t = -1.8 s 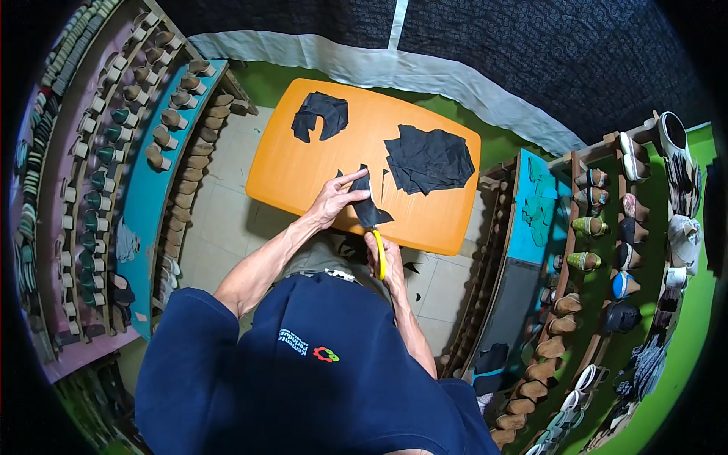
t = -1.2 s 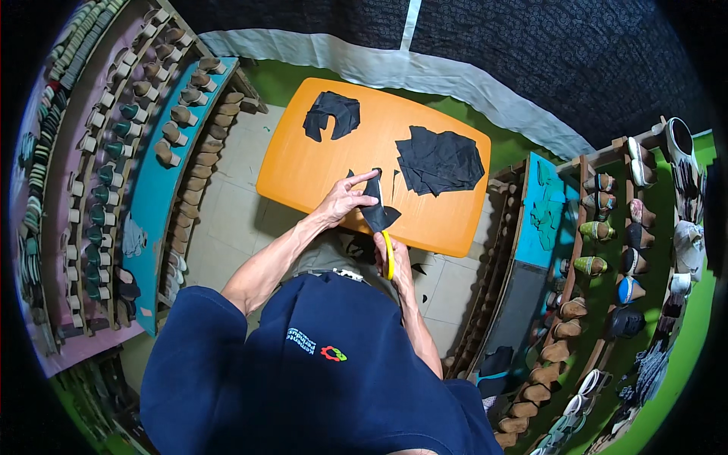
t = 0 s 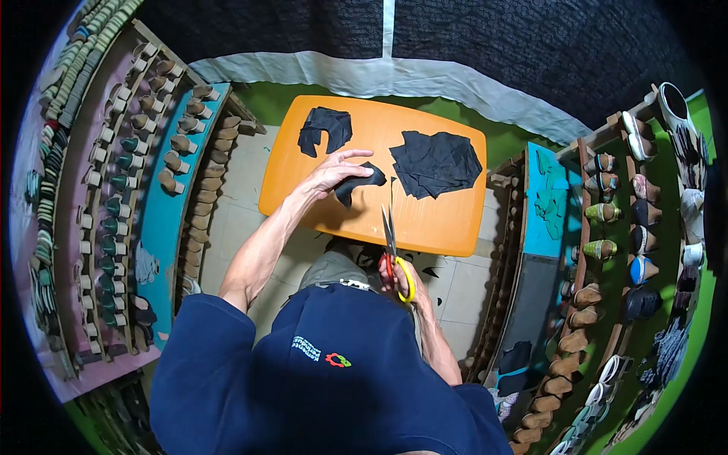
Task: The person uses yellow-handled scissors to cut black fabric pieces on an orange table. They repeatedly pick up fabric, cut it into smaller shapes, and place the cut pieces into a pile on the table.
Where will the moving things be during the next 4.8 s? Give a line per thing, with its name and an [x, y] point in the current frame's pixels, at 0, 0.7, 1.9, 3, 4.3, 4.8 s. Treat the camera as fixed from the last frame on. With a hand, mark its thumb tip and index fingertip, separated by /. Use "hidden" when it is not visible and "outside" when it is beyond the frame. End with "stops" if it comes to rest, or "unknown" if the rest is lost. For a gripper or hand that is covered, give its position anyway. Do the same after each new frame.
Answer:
yellow-handled scissors: [392, 250] [390, 232] [397, 238] [389, 216] [390, 219] [390, 212]
small curved black fabric piece: [358, 180] [361, 189] [378, 192] [362, 171] [360, 165] [365, 168]
left hand: [368, 173]/[371, 154] [369, 183]/[373, 169] [380, 195]/[379, 184] [382, 184]/[371, 164] [372, 179]/[369, 161] [377, 188]/[375, 168]
right hand: [395, 262]/[382, 271] [394, 241]/[379, 256] [389, 246]/[392, 265] [378, 221]/[378, 239] [386, 227]/[385, 244] [387, 218]/[383, 235]

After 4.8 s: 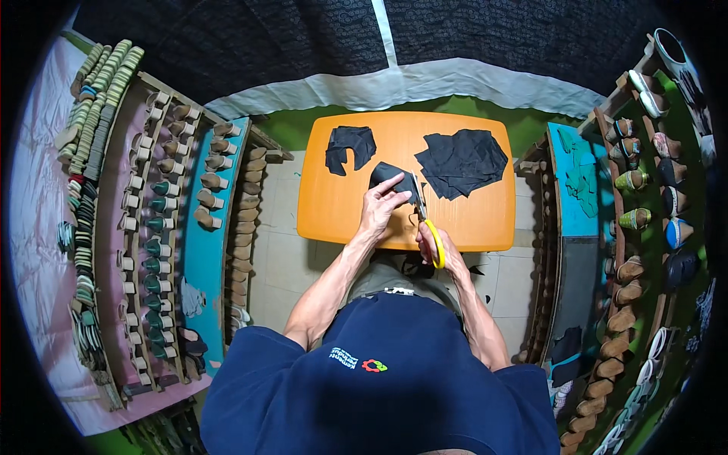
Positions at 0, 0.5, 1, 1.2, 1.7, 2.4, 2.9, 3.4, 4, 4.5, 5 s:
yellow-handled scissors: [423, 217] [424, 215] [424, 216] [423, 216] [448, 195] [400, 165] [403, 168] [430, 203] [451, 259] [457, 298] [464, 253]
small curved black fabric piece: [392, 179] [392, 179] [392, 182] [394, 184] [392, 204] [356, 187] [350, 142] [357, 142] [351, 143] stops
left hand: [407, 196]/[402, 177] [408, 193]/[401, 175] [410, 194]/[402, 176] [411, 193]/[403, 176] [402, 226]/[408, 204] [345, 196]/[350, 197] [348, 151]/[343, 141] [349, 142]/[348, 126] [386, 175]/[388, 154] [427, 288]/[444, 282] [420, 269]/[427, 265]
right hand: [422, 223]/[420, 241] [421, 221]/[422, 241] [422, 220]/[419, 241] [421, 220]/[419, 245] [414, 210]/[429, 204] [380, 189]/[392, 182] [391, 181]/[403, 183] [427, 215]/[439, 206] [438, 269]/[450, 268] [437, 300]/[445, 304] [444, 258]/[455, 265]

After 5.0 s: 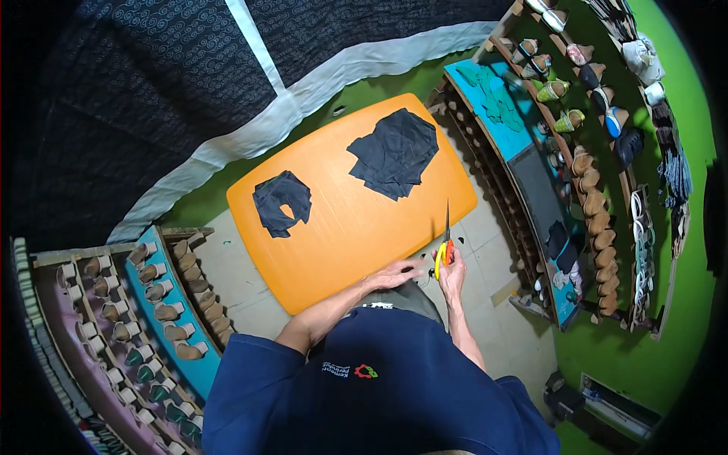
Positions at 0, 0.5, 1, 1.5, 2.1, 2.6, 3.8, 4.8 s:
yellow-handled scissors: [447, 235] [446, 209] [447, 184] [425, 218] [415, 249] [402, 247] stops
wide black fabric piece: [392, 148] [386, 148] [390, 144] [359, 222] [359, 225] [360, 226] [360, 229] [366, 230]
left hand: [419, 272]/[417, 262] [372, 170]/[358, 173] [373, 169]/[360, 171] [347, 255]/[332, 262] [376, 233]/[364, 230] [380, 233]/[365, 229] [379, 236]/[366, 233] [385, 242]/[369, 236]
right hand: [435, 252]/[445, 249] [438, 226]/[445, 220] [449, 201]/[451, 191] [431, 233]/[435, 224] [418, 254]/[420, 272] [402, 254]/[411, 271] stops

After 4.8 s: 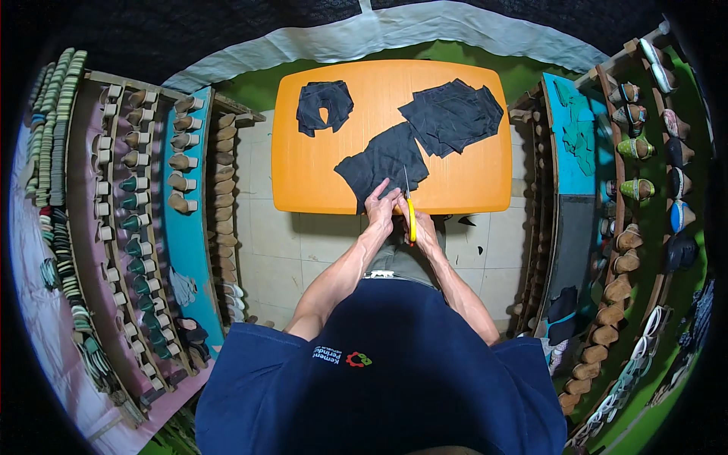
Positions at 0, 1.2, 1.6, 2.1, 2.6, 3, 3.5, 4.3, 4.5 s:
yellow-handled scissors: [409, 198] [412, 194] [410, 214] [397, 209] [399, 204] stops
wide black fabric piece: [383, 164] [384, 168] [382, 175] stops
left hand: [398, 191]/[388, 179] [395, 190]/[386, 182] [387, 191]/[374, 176] [378, 195]/[366, 177] [382, 198]/[371, 183] stops
right hand: [403, 202]/[409, 226] [407, 197]/[412, 221] [411, 218]/[410, 241] [404, 208]/[392, 233] [401, 206]/[393, 230] [401, 208]/[402, 232] [401, 209]/[405, 231] stops

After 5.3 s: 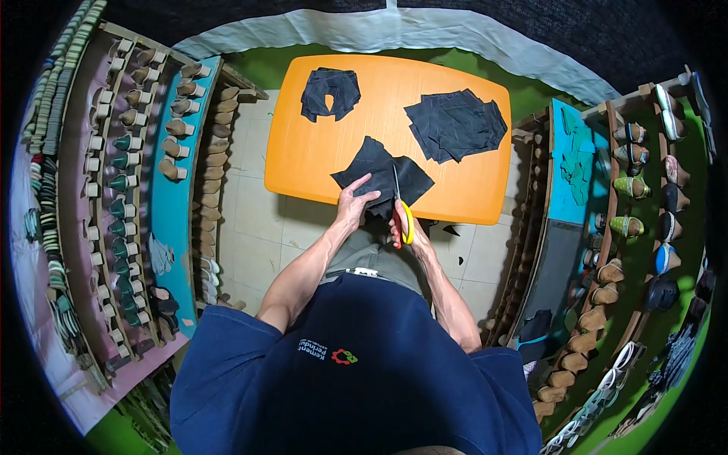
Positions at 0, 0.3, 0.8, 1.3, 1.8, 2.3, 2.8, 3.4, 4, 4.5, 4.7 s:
wide black fabric piece: [380, 176] [381, 176] [385, 168] [386, 165] [388, 169] [390, 174] [393, 175] [394, 174] [395, 177] [395, 171] [392, 167]
left hand: [380, 196]/[373, 174] [379, 196]/[373, 173] [368, 185]/[361, 168] [388, 180]/[379, 168] [385, 184]/[380, 169] [379, 190]/[381, 172] [378, 191]/[383, 172] [379, 188]/[384, 170] [379, 187]/[384, 166] [381, 181]/[386, 159] [374, 169]/[381, 152]
right hand: [399, 201]/[393, 224] [400, 202]/[398, 226] [397, 203]/[396, 226] [392, 205]/[390, 226] [393, 204]/[393, 227] [394, 213]/[401, 236] [395, 216]/[410, 237] [396, 214]/[411, 234] [397, 217]/[413, 235] [397, 208]/[412, 228] [398, 208]/[413, 227]

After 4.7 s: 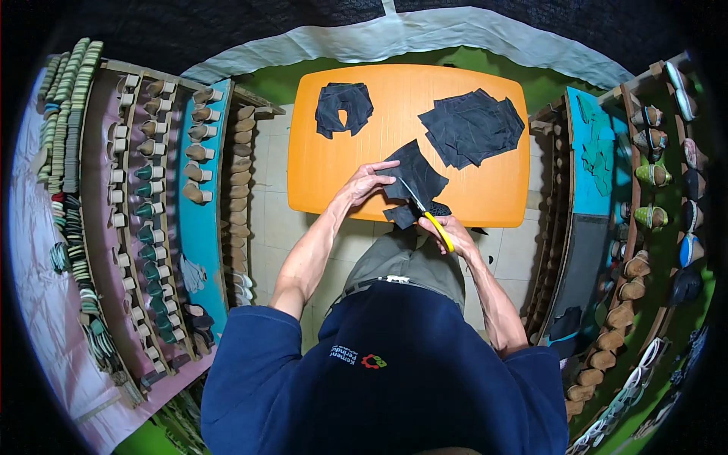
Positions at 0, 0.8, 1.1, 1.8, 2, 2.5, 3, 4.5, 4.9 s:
right hand: [420, 220]/[436, 236] [419, 215]/[432, 234] [418, 217]/[431, 236] [416, 210]/[420, 235] [414, 210]/[418, 234] [413, 210]/[418, 234] [414, 210]/[421, 232] [421, 223]/[427, 240] [426, 216]/[424, 240]

